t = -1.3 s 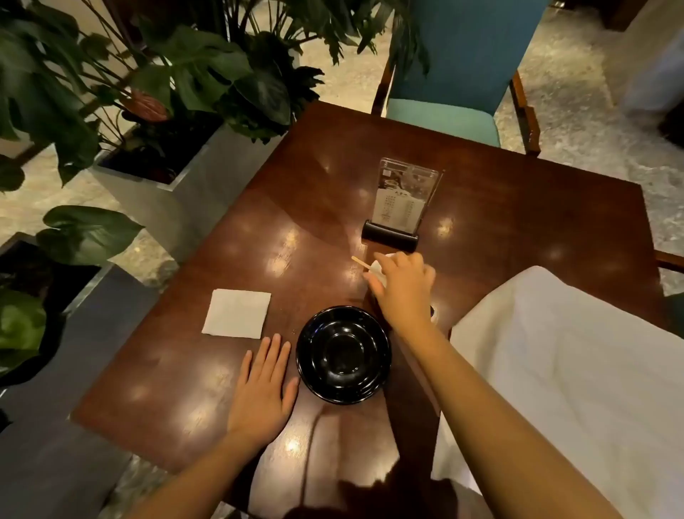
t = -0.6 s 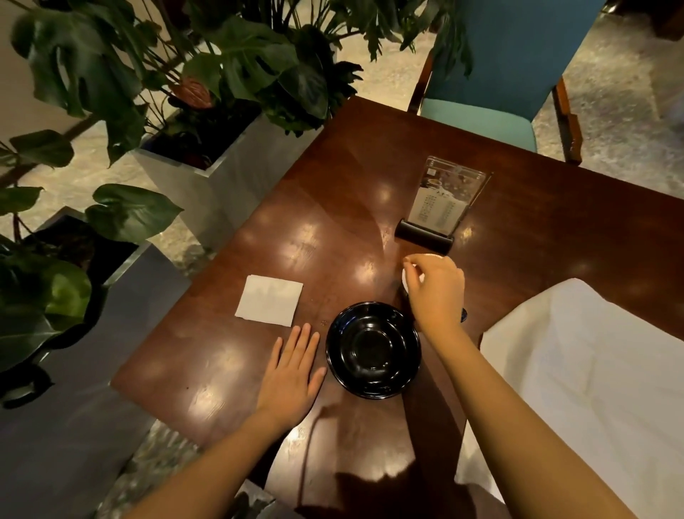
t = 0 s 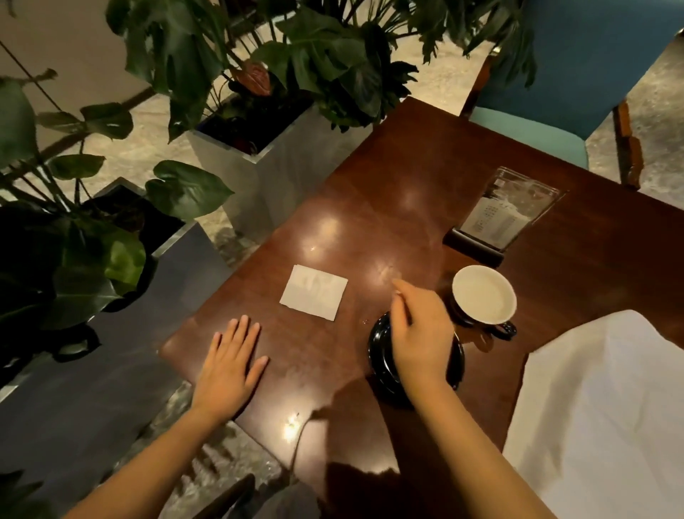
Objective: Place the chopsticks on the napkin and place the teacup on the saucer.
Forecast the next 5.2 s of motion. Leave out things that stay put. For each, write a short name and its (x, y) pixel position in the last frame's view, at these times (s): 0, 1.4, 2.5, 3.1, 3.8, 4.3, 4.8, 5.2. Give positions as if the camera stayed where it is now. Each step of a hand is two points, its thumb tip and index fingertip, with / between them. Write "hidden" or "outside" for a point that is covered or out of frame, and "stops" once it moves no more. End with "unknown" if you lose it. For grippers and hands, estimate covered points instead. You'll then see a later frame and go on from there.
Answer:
wooden stir stick: (393, 285) (310, 312) stops
black teacup with white interior: (483, 299) (483, 299) (484, 300) (483, 314) (429, 347) (423, 346) stops
left hand: (266, 351)/(252, 328) (268, 354)/(256, 323) (353, 392)/(342, 356) (352, 391)/(340, 357) (356, 394)/(343, 356) (358, 395)/(343, 356) (358, 395)/(342, 356) (364, 402)/(343, 354)
right hand: (397, 291)/(394, 279) (317, 370)/(323, 327) (501, 324)/(496, 324) (503, 344)/(492, 344) (457, 373)/(449, 374) (450, 374)/(443, 366) (445, 378)/(445, 376) (450, 377)/(444, 367)

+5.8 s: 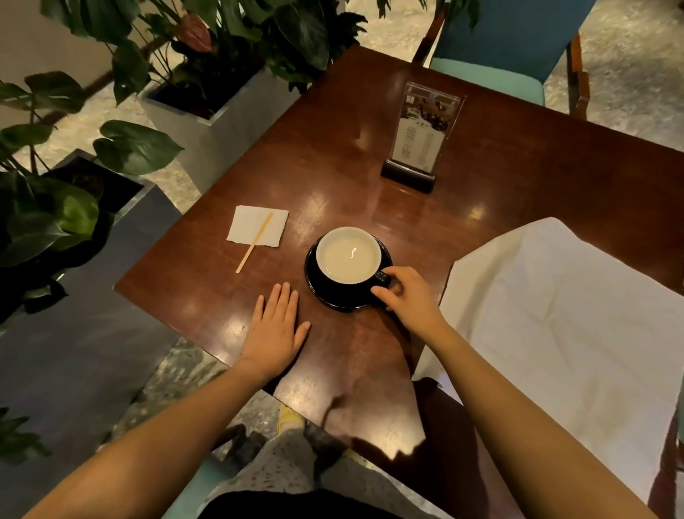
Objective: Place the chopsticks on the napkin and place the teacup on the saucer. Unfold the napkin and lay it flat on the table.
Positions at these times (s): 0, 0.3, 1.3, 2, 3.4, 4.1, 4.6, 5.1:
large white cloth napkin: (556, 342) (556, 342) (542, 348) (515, 335) (514, 332) (517, 322) (517, 319) (515, 328)
left hand: (309, 317)/(291, 299) (350, 369)/(327, 354) (501, 342)/(488, 310) (487, 276)/(485, 252) (487, 218)/(489, 199) (500, 240)/(485, 211) (536, 231)/(531, 210) (488, 227)/(479, 204)
right hand: (374, 285)/(380, 270) (451, 304)/(452, 294) (474, 372)/(481, 344) (559, 302)/(563, 280) (525, 284)/(538, 264) (593, 270)/(607, 253) (539, 243)/(541, 224) (618, 286)/(642, 274)

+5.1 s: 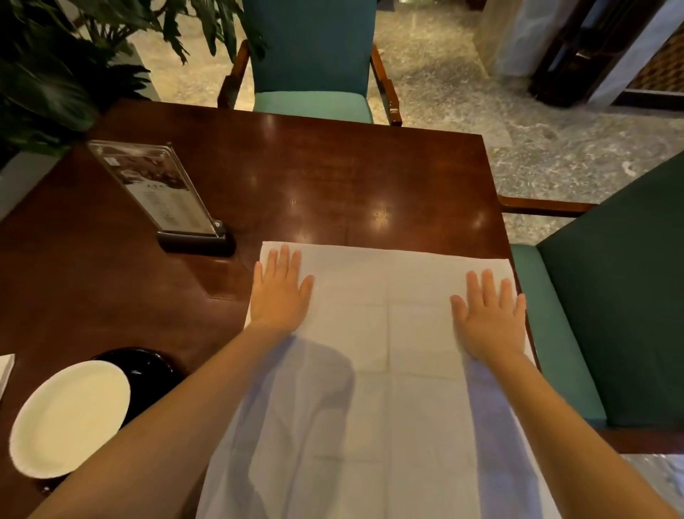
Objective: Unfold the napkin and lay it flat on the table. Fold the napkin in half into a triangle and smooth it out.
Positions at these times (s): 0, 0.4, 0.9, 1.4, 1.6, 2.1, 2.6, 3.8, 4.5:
large white cloth napkin: (387, 372) (384, 381) (384, 400) (380, 392) (381, 407) (356, 395) (314, 344) (314, 328) (317, 332)
left hand: (308, 274)/(294, 248) (327, 401)/(318, 359) (292, 410)/(281, 365) (391, 486)/(387, 430) outside/(416, 442) (351, 365)/(354, 371) (263, 275)/(268, 276) (263, 261)/(262, 262) (263, 280)/(257, 265)
right hand: (457, 296)/(475, 271) (366, 411)/(372, 372) outside/(494, 497) outside (523, 508)/(529, 504) (394, 312)/(396, 318) (282, 224)/(282, 231) (272, 241)/(270, 243) (331, 262)/(336, 246)

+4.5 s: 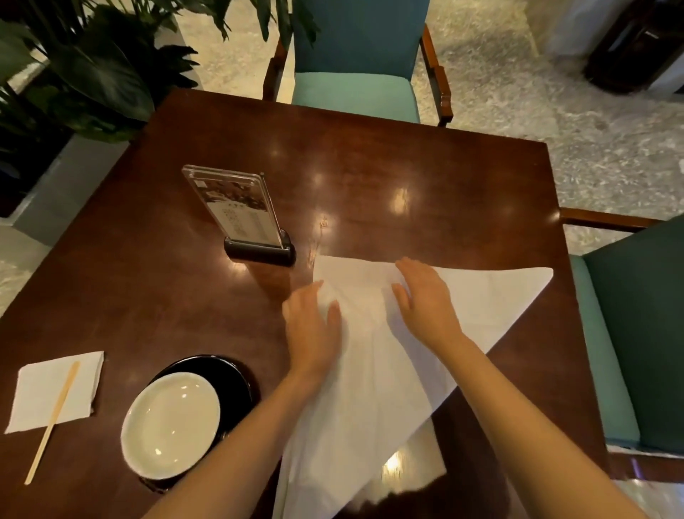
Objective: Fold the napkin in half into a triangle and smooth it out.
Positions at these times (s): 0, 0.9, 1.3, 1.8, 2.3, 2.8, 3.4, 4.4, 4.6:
large white cloth napkin: (379, 353) (395, 378) (393, 385) (385, 387) (384, 386) (400, 368) (393, 371) (393, 376) (398, 378)
left hand: (331, 300)/(323, 283) outside outside outside (341, 454)/(341, 413) (356, 387)/(337, 344) (358, 388)/(335, 344) (371, 500)/(380, 457) (320, 508)/(350, 464)
right hand: (395, 284)/(398, 265) (395, 395)/(408, 363) (306, 430)/(303, 425) (295, 428)/(294, 431) (391, 393)/(400, 358) (473, 363)/(488, 329) (391, 365)/(395, 335) (414, 465)/(413, 436) (426, 459)/(424, 438)

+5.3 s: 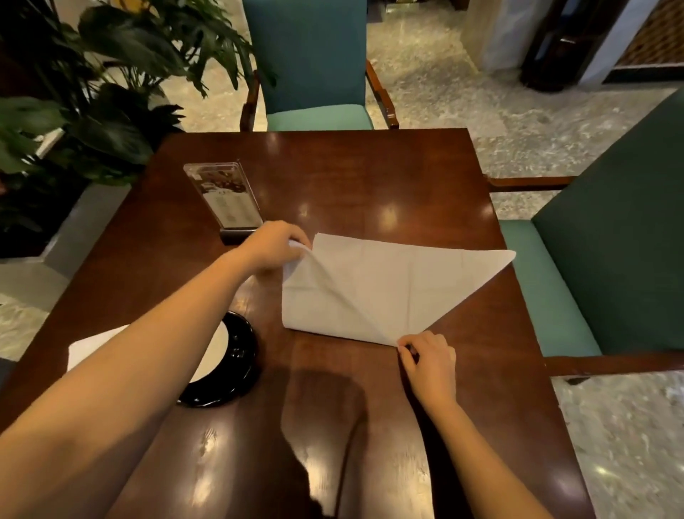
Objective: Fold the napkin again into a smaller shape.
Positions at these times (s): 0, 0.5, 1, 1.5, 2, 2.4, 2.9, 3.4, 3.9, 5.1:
large white cloth napkin: (379, 285) (385, 285) (399, 286) (404, 280) (408, 290) (391, 293) (385, 299) (384, 302) (385, 304) (384, 316)
left hand: (303, 250)/(311, 253) (322, 239)/(316, 246) (320, 260)/(323, 256) (372, 321)/(379, 297) (370, 326)/(363, 298) (366, 339)/(351, 311) (372, 351)/(367, 327) (373, 357)/(357, 326) (374, 359)/(359, 327) (394, 251)/(391, 245)
right hand: (402, 348)/(399, 348) (402, 339)/(399, 350) (443, 324)/(445, 331) (394, 327)/(389, 305) (435, 300)/(452, 277) (468, 282)/(488, 265) (383, 340)/(392, 320) (412, 332)/(427, 306) (416, 288)/(439, 266) (442, 274)/(444, 269)

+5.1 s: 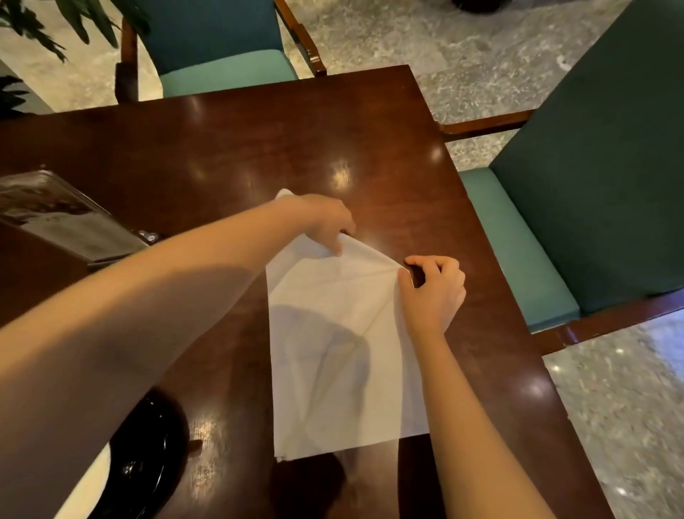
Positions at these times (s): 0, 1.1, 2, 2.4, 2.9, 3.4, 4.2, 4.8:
large white cloth napkin: (342, 337) (354, 363) (357, 360) (356, 364) (354, 361) (352, 360) (353, 359) (348, 362)
left hand: (341, 249)/(336, 241) (303, 294)/(293, 281) (297, 420)/(301, 414) (313, 416)/(310, 403) (338, 399)/(296, 358) (336, 405)/(321, 369) (338, 407)/(294, 360) (325, 412)/(311, 373)
right hand: (406, 269)/(408, 261) (408, 266)/(406, 269) (416, 295)/(408, 283) (409, 292)/(397, 276) (382, 303)/(377, 268) (335, 370)/(320, 335) (364, 367)/(364, 314) (357, 393)/(352, 339)

